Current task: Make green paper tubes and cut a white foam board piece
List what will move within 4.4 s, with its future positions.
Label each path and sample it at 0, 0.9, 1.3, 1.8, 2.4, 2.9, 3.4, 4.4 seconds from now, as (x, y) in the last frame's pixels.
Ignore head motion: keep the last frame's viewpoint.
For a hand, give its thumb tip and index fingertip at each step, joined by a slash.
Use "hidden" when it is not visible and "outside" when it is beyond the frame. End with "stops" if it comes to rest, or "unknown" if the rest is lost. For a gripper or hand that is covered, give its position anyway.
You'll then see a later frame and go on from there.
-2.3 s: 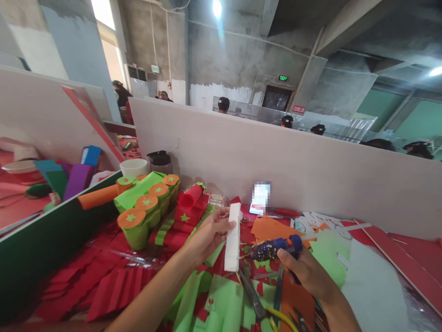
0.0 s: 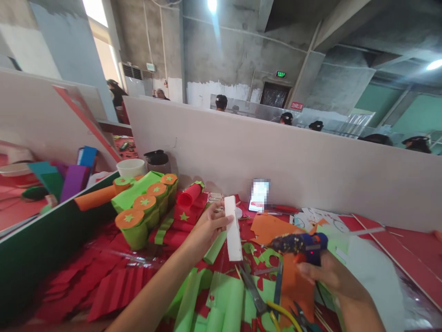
white foam strip: (233, 229) (234, 231) (234, 231) (237, 228) (253, 215) (288, 208) (286, 213) (292, 232)
blue hot glue gun: (301, 244) (287, 236) (278, 246) (279, 245) (283, 245) stops
light green paper tube: (215, 247) (215, 247) (215, 247) (215, 247) (215, 247) (229, 225) (240, 242) (242, 244)
left hand: (237, 218)/(230, 205) (238, 219)/(232, 208) (238, 220)/(232, 207) (238, 218)/(231, 206) (232, 208)/(228, 199) (227, 239)/(230, 221) (231, 251)/(239, 239) (242, 262)/(250, 242)
right hand: (300, 262)/(300, 269) (288, 252)/(285, 246) (284, 259)/(290, 254) (256, 243)/(258, 222) (267, 224)/(275, 216) (304, 218)/(313, 210) (303, 221)/(311, 212) (311, 233)/(315, 221)

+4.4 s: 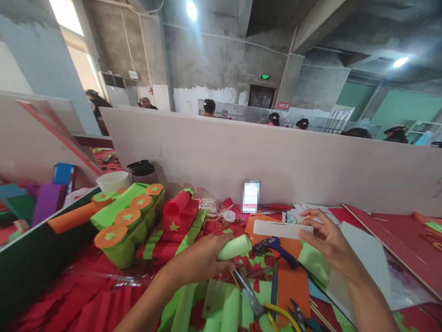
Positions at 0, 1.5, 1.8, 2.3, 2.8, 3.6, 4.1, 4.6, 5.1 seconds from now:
white foam strip: (282, 230) (261, 251) (258, 250) (253, 246) hidden hidden hidden hidden hidden
light green paper tube: (233, 248) (236, 259) (237, 259) (237, 257) (236, 257) (237, 256) (225, 257) (240, 250) (240, 251)
left hand: (235, 267)/(242, 246) (236, 293)/(240, 261) (237, 293)/(239, 262) (238, 292)/(237, 262) (238, 291)/(239, 260) (239, 290)/(241, 260) (246, 254)/(248, 256) (246, 247)/(249, 260) (249, 244)/(251, 268)
right hand: (299, 229)/(303, 217) (266, 249)/(265, 233) (257, 252)/(257, 237) (253, 247)/(254, 236) (250, 248)/(251, 237) (251, 249)/(248, 237) (250, 251)/(243, 234) (250, 230)/(249, 236) (248, 230)/(247, 239)

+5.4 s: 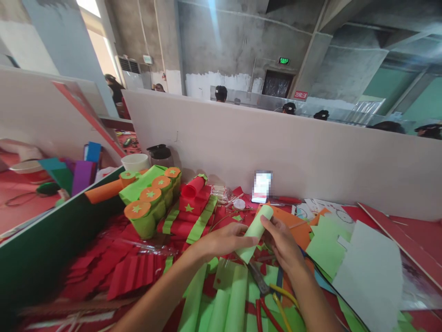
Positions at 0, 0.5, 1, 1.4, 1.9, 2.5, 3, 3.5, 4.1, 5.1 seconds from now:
light green paper tube: (254, 233) (267, 222) (266, 221) (267, 221) (262, 222) (260, 221) (256, 220) (245, 224) (249, 221) (242, 223)
left hand: (260, 240)/(258, 248) (258, 248)/(264, 219) (259, 238)/(265, 223) (257, 244)/(263, 222) (260, 242)/(263, 226) (261, 237)/(265, 216) (261, 235)/(267, 211) (248, 222)/(251, 206) (241, 235)/(245, 224) (235, 234)/(241, 219)
right hand: (261, 217)/(259, 220) (278, 209)/(272, 211) (278, 210)/(271, 210) (279, 210)/(273, 211) (260, 228)/(264, 215) (259, 230)/(264, 213) (265, 219)/(266, 210) (260, 218)/(262, 218) (243, 230)/(241, 229) (231, 239)/(229, 235)

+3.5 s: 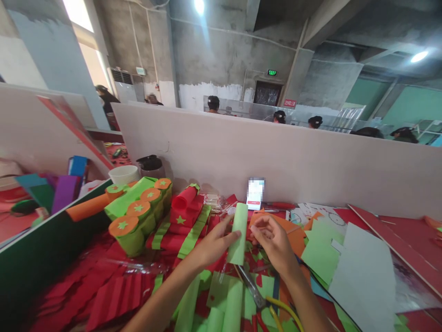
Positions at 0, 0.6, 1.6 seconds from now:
left hand: (241, 232)/(244, 215) (235, 246)/(239, 233) (229, 245)/(235, 228)
right hand: (253, 227)/(255, 227) (235, 241)/(234, 240) (223, 251)/(222, 247)

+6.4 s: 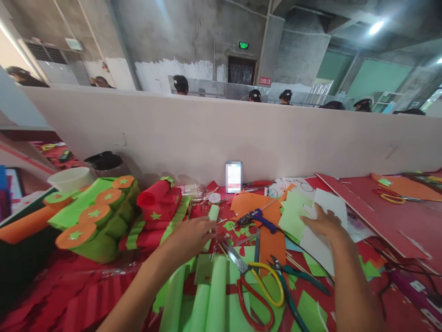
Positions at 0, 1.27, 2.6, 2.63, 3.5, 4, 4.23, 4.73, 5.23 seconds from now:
light green paper tube: (211, 221) (211, 221) (211, 221) (211, 221) (202, 230) (204, 236) (195, 242) (204, 221) (204, 222)
white foam board sheet: (326, 226) (298, 193) (303, 224) stops
left hand: (212, 232)/(213, 237) (229, 251)/(228, 252) unknown
right hand: (301, 214)/(314, 205) (286, 194)/(298, 177) (268, 212)/(265, 200) (262, 215)/(256, 202) (209, 249)/(198, 249) (210, 247)/(195, 246) (212, 243)/(194, 239) (215, 225)/(212, 213) (217, 225)/(212, 212)

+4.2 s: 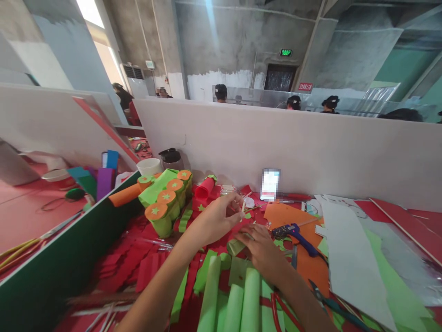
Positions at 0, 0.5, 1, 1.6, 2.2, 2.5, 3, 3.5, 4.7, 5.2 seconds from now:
light green paper tube: (242, 241) (261, 223) (261, 224) (306, 240) (339, 245) (321, 240) (284, 264) (227, 238) (218, 246) (218, 244)
light green paper tube: (233, 308) (233, 308) (233, 308) (233, 308) (239, 311) (242, 313) stops
light green paper tube: (251, 300) (251, 300) (251, 300) outside (250, 284) (249, 264) (258, 278) stops
left hand: (245, 213)/(243, 211) (252, 219)/(251, 215) (248, 220)/(247, 215) (276, 318)/(261, 268) unknown
right hand: (248, 246)/(233, 237) (257, 229)/(256, 217) (258, 230)/(256, 216) (295, 232)/(292, 210) (329, 235)/(322, 214) (314, 235)/(308, 208) (285, 246)/(278, 231) (282, 256)/(279, 243) (353, 303)/(343, 294) outside

